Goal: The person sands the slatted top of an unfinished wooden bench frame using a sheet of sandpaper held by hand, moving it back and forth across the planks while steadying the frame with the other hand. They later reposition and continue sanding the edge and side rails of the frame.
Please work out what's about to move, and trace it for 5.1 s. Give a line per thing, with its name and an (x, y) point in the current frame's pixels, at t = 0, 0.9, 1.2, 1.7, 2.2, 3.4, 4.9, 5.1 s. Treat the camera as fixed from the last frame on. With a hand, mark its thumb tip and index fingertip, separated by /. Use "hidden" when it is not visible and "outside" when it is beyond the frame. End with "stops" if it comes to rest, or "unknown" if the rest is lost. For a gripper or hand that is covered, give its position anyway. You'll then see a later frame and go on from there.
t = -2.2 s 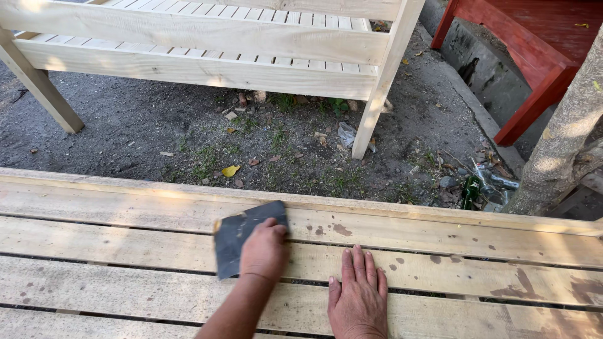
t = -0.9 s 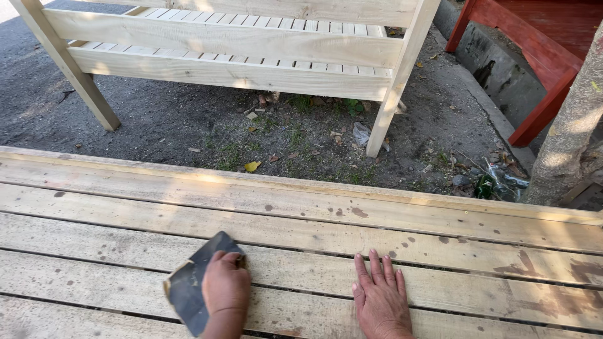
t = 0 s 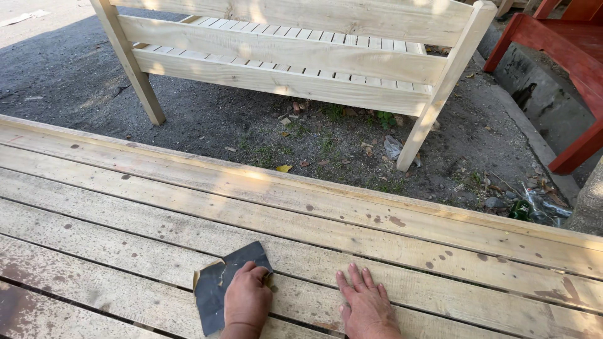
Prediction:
dark gray sandpaper sheet: (231, 284) (239, 294) (240, 293) (235, 286) (244, 258) (281, 262) (230, 258) (234, 256)
left hand: (264, 289)/(270, 283) (269, 299)/(278, 291) (270, 299)/(276, 290) (261, 294)/(270, 285) (275, 257)/(279, 251) (307, 264)/(312, 260) (260, 253)/(265, 249) (263, 252)/(269, 247)
right hand: (342, 308)/(340, 272) (347, 314)/(340, 275) (347, 315)/(339, 275) (347, 317)/(338, 275) (355, 312)/(370, 261) (355, 309)/(366, 261) stops

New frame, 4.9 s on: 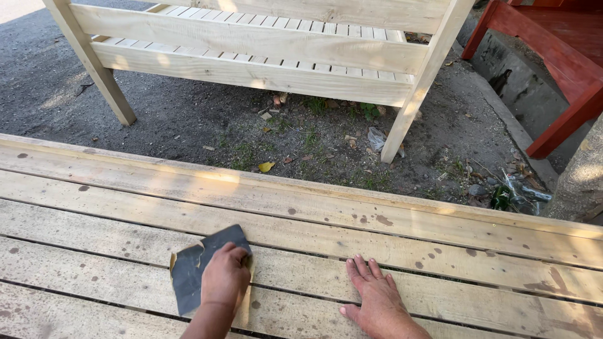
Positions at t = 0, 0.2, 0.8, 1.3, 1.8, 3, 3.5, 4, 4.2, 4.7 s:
dark gray sandpaper sheet: (209, 267) (214, 264) (239, 274) (249, 259) (205, 269) (283, 266) (357, 279) (445, 282) (469, 278) (531, 318)
left hand: (242, 259)/(247, 254) (244, 258)/(251, 252) (270, 269)/(276, 265) (281, 261)/(287, 256) (248, 255)/(250, 251) (323, 262)/(325, 259) (395, 288)/(400, 285) (468, 331)/(471, 330) (491, 332)/(501, 329) (420, 288)/(401, 243)
right hand: (343, 314)/(352, 261) (343, 313)/(352, 261) (341, 313)/(351, 261) (340, 314)/(350, 262) (342, 318)/(349, 264) (404, 335)/(430, 280) outside/(471, 294) (463, 338)/(486, 277) (477, 324)/(499, 265) outside/(513, 298)

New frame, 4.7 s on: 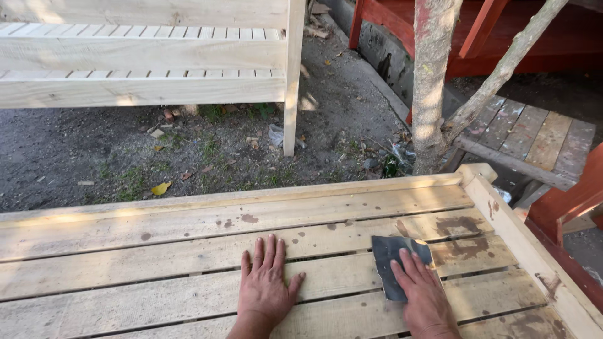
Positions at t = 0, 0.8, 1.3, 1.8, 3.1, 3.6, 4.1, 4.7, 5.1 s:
dark gray sandpaper sheet: (403, 266) (433, 271) (426, 280) (424, 274) (458, 266) (452, 261) (446, 253) (418, 245) (380, 233)
left hand: (305, 271)/(283, 233) (285, 264)/(282, 240) (288, 264)/(281, 238) (289, 264)/(281, 239) (291, 266)/(280, 238) stops
right hand: (409, 300)/(388, 254) (397, 275)/(403, 251) (399, 295)/(395, 262) (403, 290)/(398, 265) (430, 271)/(432, 268) (430, 280)/(427, 271) (424, 271)/(420, 263) (391, 256)/(392, 252) (355, 249)/(357, 245)

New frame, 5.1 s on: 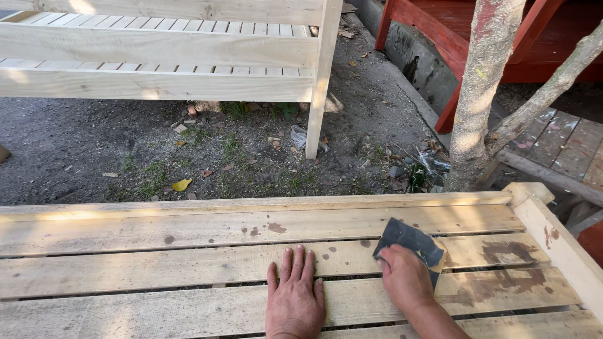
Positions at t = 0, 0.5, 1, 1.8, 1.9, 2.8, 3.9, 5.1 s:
dark gray sandpaper sheet: (411, 250) (400, 237) (397, 238) (395, 237) (396, 234) (365, 231) (360, 233) (351, 238)
left hand: (318, 280)/(307, 252) (321, 281)/(309, 253) (323, 279)/(310, 251) (323, 280)/(311, 251) (323, 281)/(312, 252) (325, 281)/(313, 252) (325, 281)/(313, 252) (324, 282)/(294, 251)
right hand: (382, 265)/(384, 260) (371, 248)/(373, 245) (371, 251)/(371, 246) (368, 249)/(369, 243) (369, 244)/(370, 240) (342, 249)/(344, 246) (337, 250)/(337, 248) (320, 249)/(322, 246)

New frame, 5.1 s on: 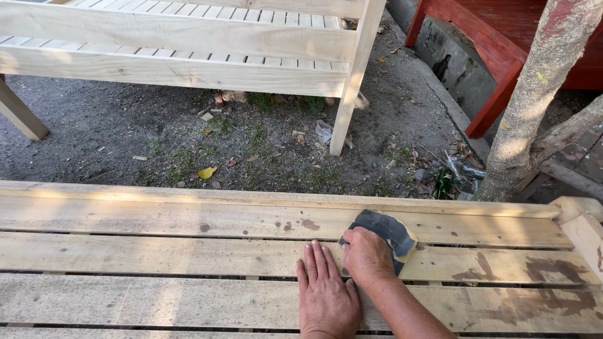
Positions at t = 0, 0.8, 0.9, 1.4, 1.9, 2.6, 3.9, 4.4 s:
dark gray sandpaper sheet: (380, 240) (339, 249) (374, 247) (365, 245) (356, 247) (459, 261) (529, 313) (473, 304)
left hand: (350, 282)/(320, 248) (305, 274)/(292, 238) (310, 268)/(297, 230) (307, 278)/(299, 233) (302, 279)/(292, 244) (295, 275)/(286, 242) (284, 267)/(279, 237) (280, 266)/(273, 237)
right hand: (346, 248)/(348, 245) (322, 274)/(321, 247) (347, 267)/(348, 240) (344, 266)/(340, 241) (342, 271)/(340, 241) (418, 257)/(422, 237) (473, 311)/(477, 284) (433, 317)/(435, 287)

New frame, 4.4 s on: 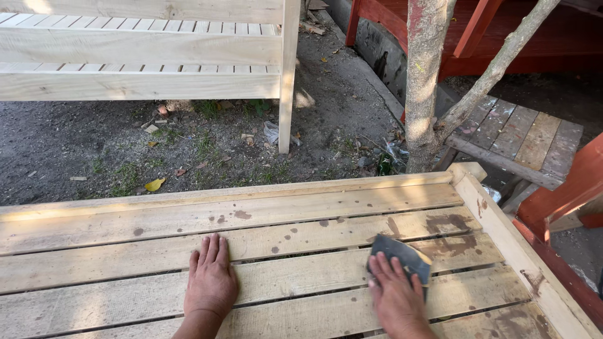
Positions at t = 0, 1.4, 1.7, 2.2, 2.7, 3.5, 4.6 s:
dark gray sandpaper sheet: (399, 266) (351, 262) (334, 299) (414, 277) (464, 267) (354, 276) (395, 242)
left hand: (227, 262)/(220, 235) (329, 250)/(332, 255) (296, 278)/(283, 245) (266, 288)/(254, 255) (268, 287)/(256, 253) (261, 280)/(258, 252) (250, 278)/(234, 240)
right hand: (369, 282)/(370, 257) (344, 286)/(346, 256) (329, 330)/(321, 294) (383, 287)/(396, 258) (429, 263)/(434, 241) (336, 290)/(335, 261) (380, 252)/(376, 230)

